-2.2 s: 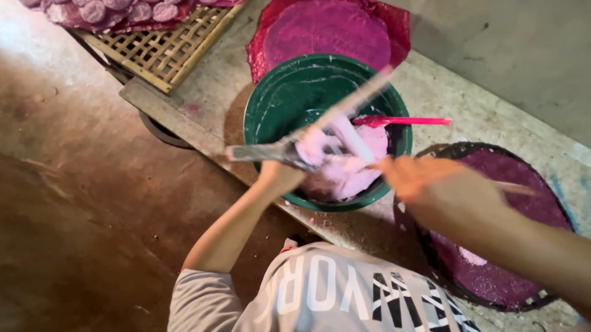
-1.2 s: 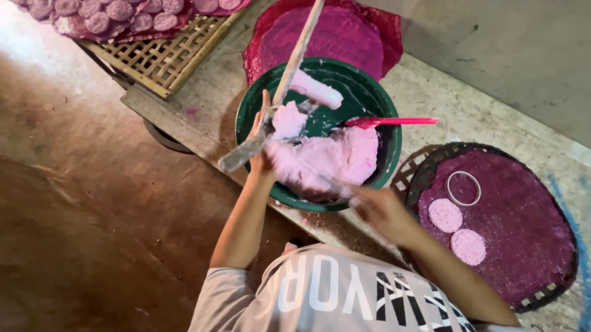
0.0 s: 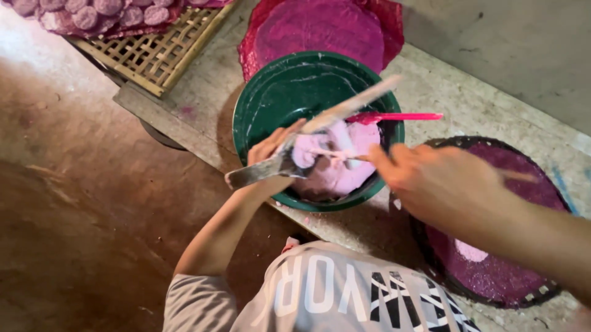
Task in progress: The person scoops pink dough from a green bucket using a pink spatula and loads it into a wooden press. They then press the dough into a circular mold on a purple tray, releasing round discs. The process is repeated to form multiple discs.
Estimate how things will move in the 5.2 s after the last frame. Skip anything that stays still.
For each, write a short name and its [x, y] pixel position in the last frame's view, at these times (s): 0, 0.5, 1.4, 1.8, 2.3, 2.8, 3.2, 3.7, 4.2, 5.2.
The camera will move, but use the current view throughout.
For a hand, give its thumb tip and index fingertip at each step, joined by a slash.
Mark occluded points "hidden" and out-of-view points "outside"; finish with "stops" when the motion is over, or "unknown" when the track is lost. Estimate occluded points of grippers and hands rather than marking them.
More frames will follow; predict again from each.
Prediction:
wooden dough press with brass cylinder: [301, 144] [291, 148] [269, 111] [274, 107] [264, 98] [408, 230] [455, 265] outside outside outside
wooden-handled dough knife: [397, 163] [406, 155] [322, 162] [329, 150] [314, 164] [309, 176] [306, 185] stops
white ring mold: [466, 185] [466, 185] [466, 185] [466, 185] [466, 185] [466, 185] [466, 185] [466, 185] [470, 199] [475, 227]
round black tray with purple liner: [489, 222] [489, 222] [489, 222] [489, 222] [489, 222] [489, 222] [489, 222] [495, 231] [486, 230] [496, 233]
left hand: [306, 153]/[301, 119] [295, 152]/[283, 113] [286, 120]/[272, 96] [288, 118]/[260, 84] [275, 134]/[274, 122] [367, 238]/[384, 219] [471, 282]/[475, 274] [446, 184]/[421, 157] [424, 206]/[429, 204] [435, 239]/[416, 209]
right hand: [404, 176]/[385, 156] [439, 175]/[406, 146] [332, 174]/[319, 141] [347, 166]/[336, 140] [336, 168]/[328, 135] [487, 247]/[492, 172] [495, 294]/[524, 244] outside/[558, 320] outside outside

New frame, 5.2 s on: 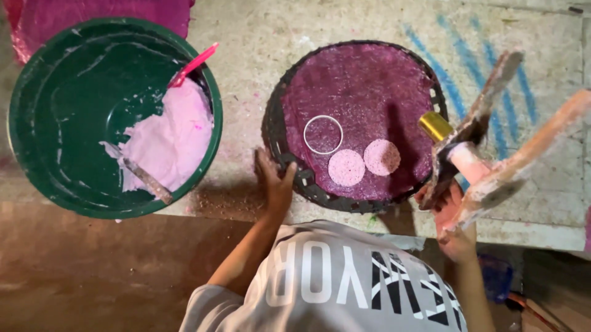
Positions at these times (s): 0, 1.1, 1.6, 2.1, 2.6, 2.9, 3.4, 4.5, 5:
wooden dough press with brass cylinder: [469, 164] [336, 114] [345, 112] [337, 117] [338, 109] [364, 106] [441, 122] [317, 81] [330, 80]
white ring mold: [323, 135] [318, 139] [318, 139] [318, 139] [318, 139] [318, 139] [321, 114] [314, 110] [314, 110]
left hand: [294, 164]/[267, 143] [254, 69]/[262, 61] [273, 66]/[284, 62] [266, 71]/[278, 65] [267, 63]/[280, 53] [297, 89]/[304, 66] [317, 138]/[319, 83] [232, 37]/[252, 40] [259, 41]/[271, 48]
right hand: [446, 226]/[442, 176] [371, 121]/[368, 161] [374, 120]/[383, 146] [363, 124]/[373, 162] [366, 123]/[372, 142] [395, 136]/[372, 134] [469, 164]/[424, 125] [348, 82]/[363, 120] [355, 80]/[374, 105]

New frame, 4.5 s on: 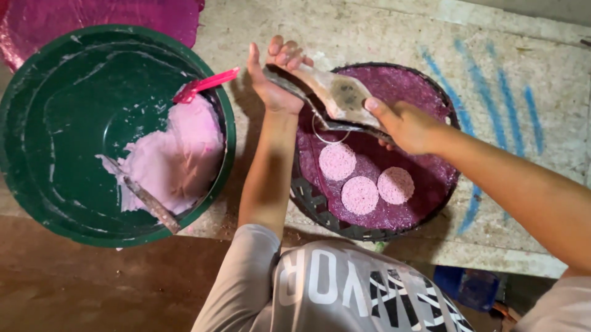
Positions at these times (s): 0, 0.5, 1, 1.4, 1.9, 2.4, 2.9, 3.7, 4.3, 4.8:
wooden dough press with brass cylinder: [340, 100] [351, 98] [350, 108] [347, 98] [368, 101] [487, 162] [425, 256] outside outside outside
wooden-handled dough knife: [142, 196] [142, 196] [142, 196] [142, 196] [142, 196] [142, 196] [142, 196] [142, 196] [142, 196] [120, 108]
white ring mold: [331, 126] [331, 126] [331, 126] [331, 126] [331, 126] [345, 95] [367, 63] stops
left hand: [251, 49]/[272, 54] [276, 51]/[289, 60] [278, 63]/[292, 71] [271, 50]/[287, 60] [323, 97]/[309, 76] [355, 110]/[323, 66] [411, 306]/[449, 258] [228, 328]/[243, 306] outside outside
right hand: [372, 102]/[382, 140] [380, 100]/[395, 125] [376, 108]/[390, 141] [372, 99]/[386, 123] [404, 124]/[383, 128] [503, 203]/[458, 196] [462, 300]/[481, 261] outside [3, 175]/outside [144, 112]/[148, 109]

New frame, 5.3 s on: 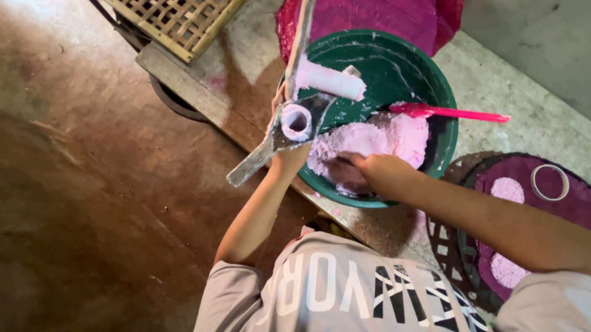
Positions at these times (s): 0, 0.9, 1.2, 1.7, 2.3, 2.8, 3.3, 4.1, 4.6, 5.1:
wooden dough press with brass cylinder: [295, 106] [361, 160] [368, 147] [353, 141] [360, 136] [331, 109] [343, 94] [420, 191] [520, 291] [578, 287]
wooden-handled dough knife: [356, 161] [455, 193] [491, 184] [539, 183] [489, 167] [417, 142] [389, 139] [384, 160] [381, 173] [381, 173]
left hand: [321, 111]/[292, 82] [373, 173]/[368, 127] [366, 167]/[366, 115] [363, 164]/[354, 118] [368, 162]/[365, 104] [347, 120]/[326, 85] [342, 115]/[330, 81] [397, 237]/[418, 205] [485, 292]/[491, 271] [533, 295]/[545, 281]
right hand: [353, 186]/[344, 156] [418, 203]/[403, 183] [462, 194]/[463, 193] [518, 201]/[490, 179] [467, 184]/[470, 179] [445, 178]/[434, 143] [404, 171]/[398, 143] [523, 185]/[517, 115] outside outside/[581, 310]

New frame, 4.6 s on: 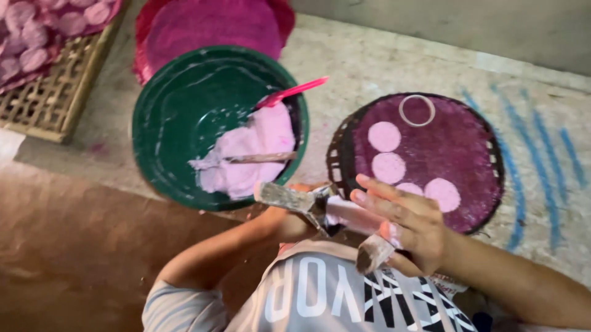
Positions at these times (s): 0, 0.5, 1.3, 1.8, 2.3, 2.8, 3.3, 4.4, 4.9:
wooden dough press with brass cylinder: [344, 214] [433, 185] [537, 183] [511, 186] [512, 194] [434, 194] [406, 161] [419, 163] [412, 157]
white ring mold: [416, 111] [416, 111] [370, 144] [378, 174] [392, 181] [397, 171] stops
round black tray with purple liner: [417, 168] [417, 168] [417, 174] [426, 161] [430, 158] stops
left hand: [339, 227]/[342, 206] [408, 209]/[417, 192] [344, 172]/[341, 161] [372, 202]/[359, 161] [384, 206]/[379, 164] [372, 126]/[408, 116] [341, 119]/[355, 115] [361, 113]/[372, 116] [356, 102]/[375, 105]
right hand: [379, 245]/[370, 214] [485, 237]/[444, 203] [552, 242]/[491, 207] [536, 242]/[472, 216] [536, 249]/[473, 219] [476, 206]/[439, 226] [434, 176]/[438, 214] [442, 177]/[447, 207] [441, 176]/[424, 177]

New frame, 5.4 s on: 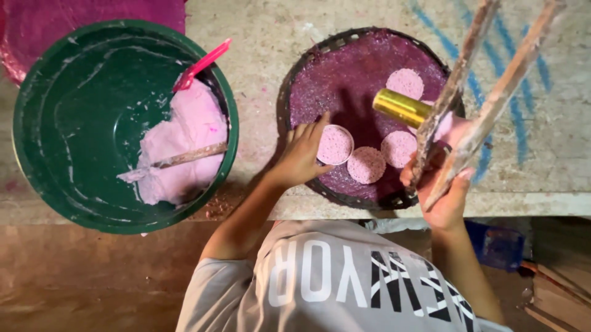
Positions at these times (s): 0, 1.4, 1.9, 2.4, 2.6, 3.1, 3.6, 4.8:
wooden dough press with brass cylinder: [448, 127] [315, 99] [324, 83] [330, 86] [325, 84] [338, 75] [404, 79] [493, 149]
white ring mold: [333, 145] [314, 112] [314, 112] [314, 112] [314, 112] [314, 112] [319, 108] [371, 112]
left hand: [331, 169]/[325, 112] [231, 54]/[248, 61] [247, 40]/[259, 50] [255, 47]/[268, 54] [250, 37]/[264, 45] [269, 47]/[293, 45] [297, 116]/[301, 71] [370, 124]/[380, 64]
right hand: [478, 171]/[424, 148] [344, 100]/[357, 126] [350, 90]/[362, 106] [357, 88]/[374, 113] [357, 85]/[371, 108] [368, 81]/[372, 102] [428, 106]/[398, 116] [501, 189]/[459, 178]

